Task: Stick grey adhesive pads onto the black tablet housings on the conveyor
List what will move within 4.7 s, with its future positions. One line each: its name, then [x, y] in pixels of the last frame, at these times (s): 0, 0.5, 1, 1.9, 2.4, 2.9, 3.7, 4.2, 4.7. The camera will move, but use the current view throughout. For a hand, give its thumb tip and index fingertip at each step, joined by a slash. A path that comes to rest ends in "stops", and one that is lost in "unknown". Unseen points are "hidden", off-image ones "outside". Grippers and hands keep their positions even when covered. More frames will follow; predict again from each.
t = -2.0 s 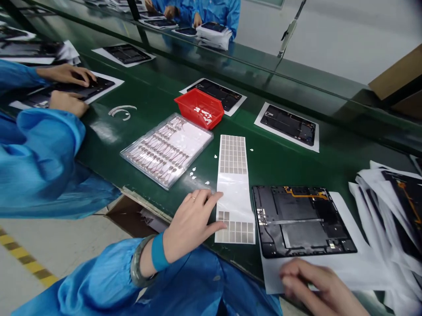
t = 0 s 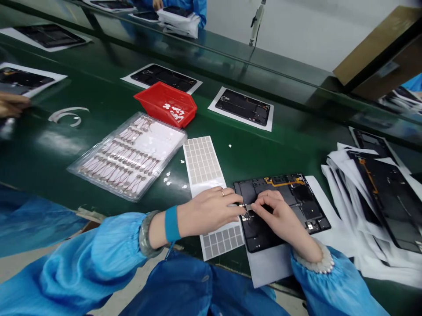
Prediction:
left hand: [240, 217]/[241, 212] [238, 217]/[243, 211] [237, 216]/[241, 211] [237, 217]/[242, 209] [237, 218]/[241, 209] [239, 214]/[247, 208] [246, 212]/[246, 207] [248, 213]/[248, 204] [164, 150]/[167, 155]

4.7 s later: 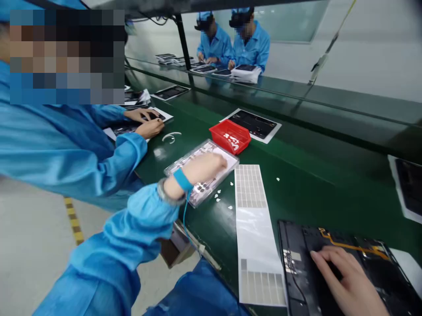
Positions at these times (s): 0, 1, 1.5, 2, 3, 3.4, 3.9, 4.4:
black tablet housing: [343, 274] [343, 274] [343, 274] [343, 274] [343, 274] [343, 274] [326, 272] [316, 265]
white protective liner sheet: [404, 268] [404, 268] [404, 268] [404, 268] [404, 268] [404, 268] outside [338, 311]
small round component with thin wires: hidden [203, 150] [199, 150] [199, 164] [214, 172] [254, 206] outside [409, 312]
left hand: [224, 172]/[224, 176] [198, 150]/[203, 147] [195, 153]/[200, 148] [197, 161]/[201, 159] [201, 163]/[206, 160] [253, 200]/[248, 213] outside outside
right hand: [313, 260]/[315, 263] [249, 206]/[258, 218] [208, 169]/[207, 172] [202, 164]/[196, 171] [213, 175]/[215, 182] [261, 211]/[255, 214] outside outside

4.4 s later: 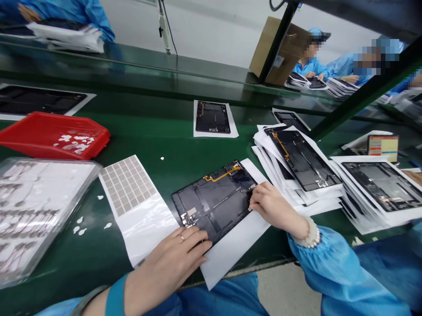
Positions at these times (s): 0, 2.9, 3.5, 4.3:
white sheet of grey adhesive pads: [140, 216] [148, 212] [151, 220] [145, 217]
black tablet housing: [216, 204] [43, 112] stops
black tablet housing: [213, 118] [223, 143] [231, 200] [231, 200]
white protective liner sheet: [226, 223] [45, 119] stops
white protective liner sheet: [215, 119] [220, 152] [229, 204] [229, 204]
left hand: [207, 252]/[213, 246] [186, 257]/[187, 256] [166, 276]/[145, 246] [136, 250]/[142, 254]
right hand: [251, 203]/[252, 208] [236, 140]/[239, 138] [239, 223]/[243, 216] [145, 249]/[145, 246]

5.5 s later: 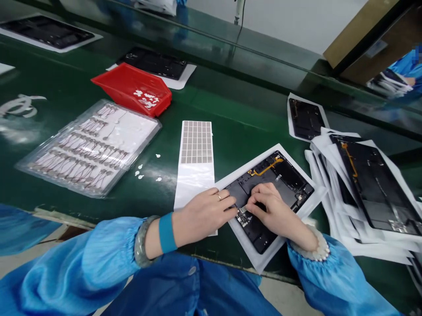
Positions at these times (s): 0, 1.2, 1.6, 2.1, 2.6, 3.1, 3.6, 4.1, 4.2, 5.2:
left hand: [231, 211]/[234, 212] [230, 210]/[237, 210] [230, 215]/[242, 212] [238, 219]/[240, 211] [240, 215]/[241, 214] [241, 219]/[238, 210] [241, 218]/[240, 212] [241, 219]/[242, 214] [241, 221]/[243, 213] [112, 136]/[106, 139]
right hand: [247, 205]/[248, 211] [246, 204]/[249, 211] [249, 203]/[251, 209] [256, 188]/[256, 193] [256, 188]/[256, 192] [256, 188]/[256, 192] [256, 188]/[256, 192] [256, 188]/[256, 192] [255, 188]/[256, 192] [255, 190]/[256, 188]

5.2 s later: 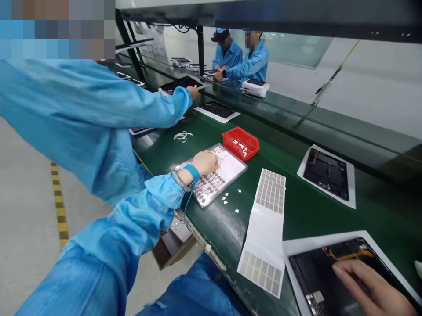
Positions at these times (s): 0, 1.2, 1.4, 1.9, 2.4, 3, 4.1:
black tablet housing: [346, 283] [346, 283] [346, 283] [346, 283] [346, 283] [346, 283] [356, 294]
white protective liner sheet: [346, 279] [346, 279] [346, 279] [346, 279] [346, 279] [346, 279] [362, 303]
small round component with thin wires: [218, 162] [234, 180] [233, 178] [234, 180] [231, 182] [285, 225] [411, 312]
left hand: [220, 166]/[215, 166] [231, 184]/[232, 184] [231, 181]/[231, 181] [231, 183]/[229, 185] [224, 174]/[222, 179] [283, 221]/[276, 231] [315, 313]/[324, 315]
right hand: [335, 273]/[332, 272] [234, 182]/[232, 185] [234, 181]/[230, 182] [236, 185]/[230, 189] [235, 186]/[231, 189] [286, 228]/[282, 224] outside

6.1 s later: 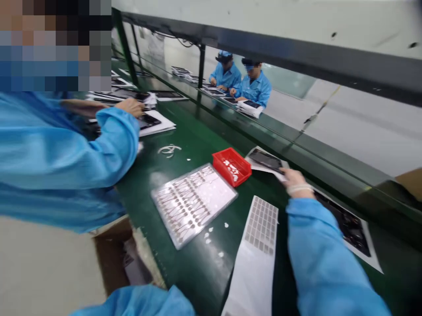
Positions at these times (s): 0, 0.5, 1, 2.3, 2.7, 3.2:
white sheet of grey adhesive pads: [256, 256] [257, 270] [255, 262] [263, 262] stops

